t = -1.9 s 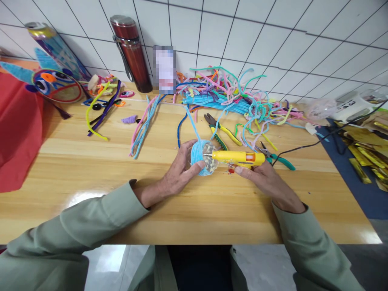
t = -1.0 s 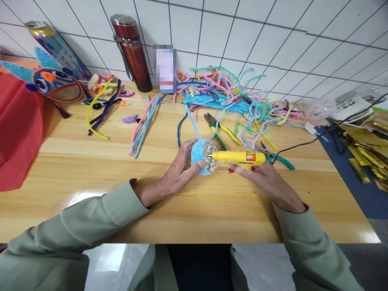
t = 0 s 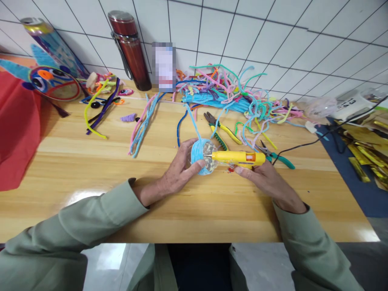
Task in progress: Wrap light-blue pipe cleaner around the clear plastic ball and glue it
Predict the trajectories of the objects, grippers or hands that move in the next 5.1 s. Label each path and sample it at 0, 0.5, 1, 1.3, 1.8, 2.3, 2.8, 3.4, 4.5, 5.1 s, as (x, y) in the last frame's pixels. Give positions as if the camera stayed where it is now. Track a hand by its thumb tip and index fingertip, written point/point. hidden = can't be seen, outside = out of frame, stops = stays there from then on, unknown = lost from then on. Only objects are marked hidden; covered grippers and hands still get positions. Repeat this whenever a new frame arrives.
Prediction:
yellow hot glue gun: (239, 158) (240, 158) (239, 158) (240, 159) (240, 159) (240, 158) (240, 157) (240, 158) (240, 156) (309, 145)
right hand: (232, 168)/(229, 168) (233, 169)/(227, 168) (232, 168)/(228, 167) (233, 169)/(228, 168) (232, 168)/(228, 167) (232, 167)/(229, 166) (232, 167)/(229, 167) (233, 167)/(229, 167) (233, 165)/(231, 167) (298, 156)/(297, 152)

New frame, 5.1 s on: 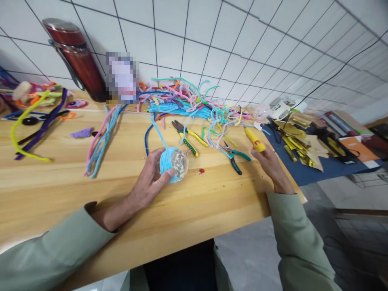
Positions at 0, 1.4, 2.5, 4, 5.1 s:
yellow hot glue gun: (255, 141) (250, 153) stops
left hand: (171, 170)/(165, 151) (177, 175)/(173, 155) stops
right hand: (250, 150)/(250, 147) (174, 159)/(181, 159) (179, 157)/(179, 152) (182, 164)/(174, 164) (181, 159)/(177, 163)

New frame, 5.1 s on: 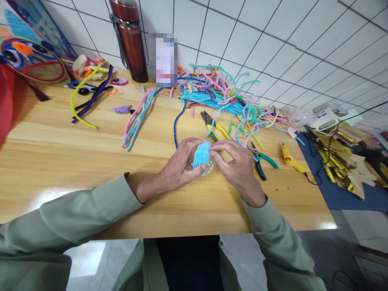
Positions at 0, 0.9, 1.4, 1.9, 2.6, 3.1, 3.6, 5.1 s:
right hand: (212, 150)/(208, 154) (212, 152)/(210, 154) (211, 154)/(210, 155) (209, 155)/(208, 155) (211, 154)/(209, 153) (211, 154)/(208, 153) (209, 156)/(209, 153) (207, 160)/(207, 151)

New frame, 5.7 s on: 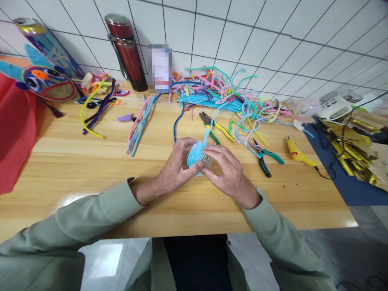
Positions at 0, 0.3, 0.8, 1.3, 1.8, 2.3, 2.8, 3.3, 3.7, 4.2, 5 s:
left hand: (200, 163)/(196, 144) (203, 164)/(202, 146) (203, 167)/(205, 147) (204, 168)/(207, 149) (204, 167)/(206, 149) (204, 168)/(205, 148) (204, 170)/(206, 150) (204, 169)/(204, 149) (200, 165)/(201, 147) (196, 161)/(199, 143) (198, 164)/(196, 149)
right hand: (201, 165)/(200, 153) (210, 160)/(202, 153) (211, 157)/(205, 157) (210, 157)/(205, 159) (210, 155)/(207, 155) (213, 153)/(207, 155) (212, 154)/(208, 156) (213, 155)/(209, 157) (203, 168)/(205, 152) (203, 169)/(205, 150) (201, 175)/(199, 160)

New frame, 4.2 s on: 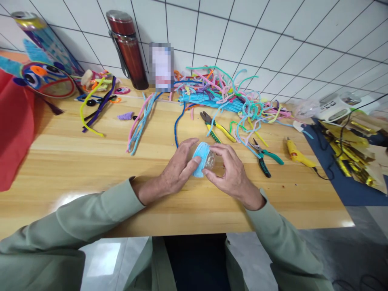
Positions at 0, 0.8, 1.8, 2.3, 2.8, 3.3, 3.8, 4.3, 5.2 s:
left hand: (197, 160)/(200, 142) (199, 163)/(197, 149) (200, 165)/(199, 151) (194, 155)/(197, 148) (202, 159)/(201, 148) (204, 161)/(202, 147) (205, 159)/(203, 145) (206, 159)/(206, 147) (203, 158)/(199, 143)
right hand: (204, 168)/(207, 150) (202, 175)/(201, 159) (207, 168)/(203, 156) (201, 174)/(202, 152) (203, 172)/(202, 152) (204, 173)/(203, 153) (206, 170)/(212, 140) (206, 171)/(208, 142) (297, 150)/(295, 149)

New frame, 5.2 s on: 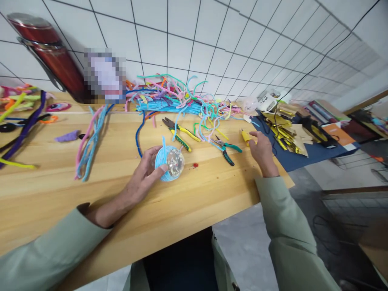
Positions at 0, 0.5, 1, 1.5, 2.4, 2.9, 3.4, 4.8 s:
yellow hot glue gun: (249, 138) (248, 133) (198, 150) (196, 155) stops
right hand: (249, 138)/(248, 138) (242, 139)/(246, 139) (194, 160)/(194, 159) (194, 165)/(192, 162) (192, 163)/(191, 163) stops

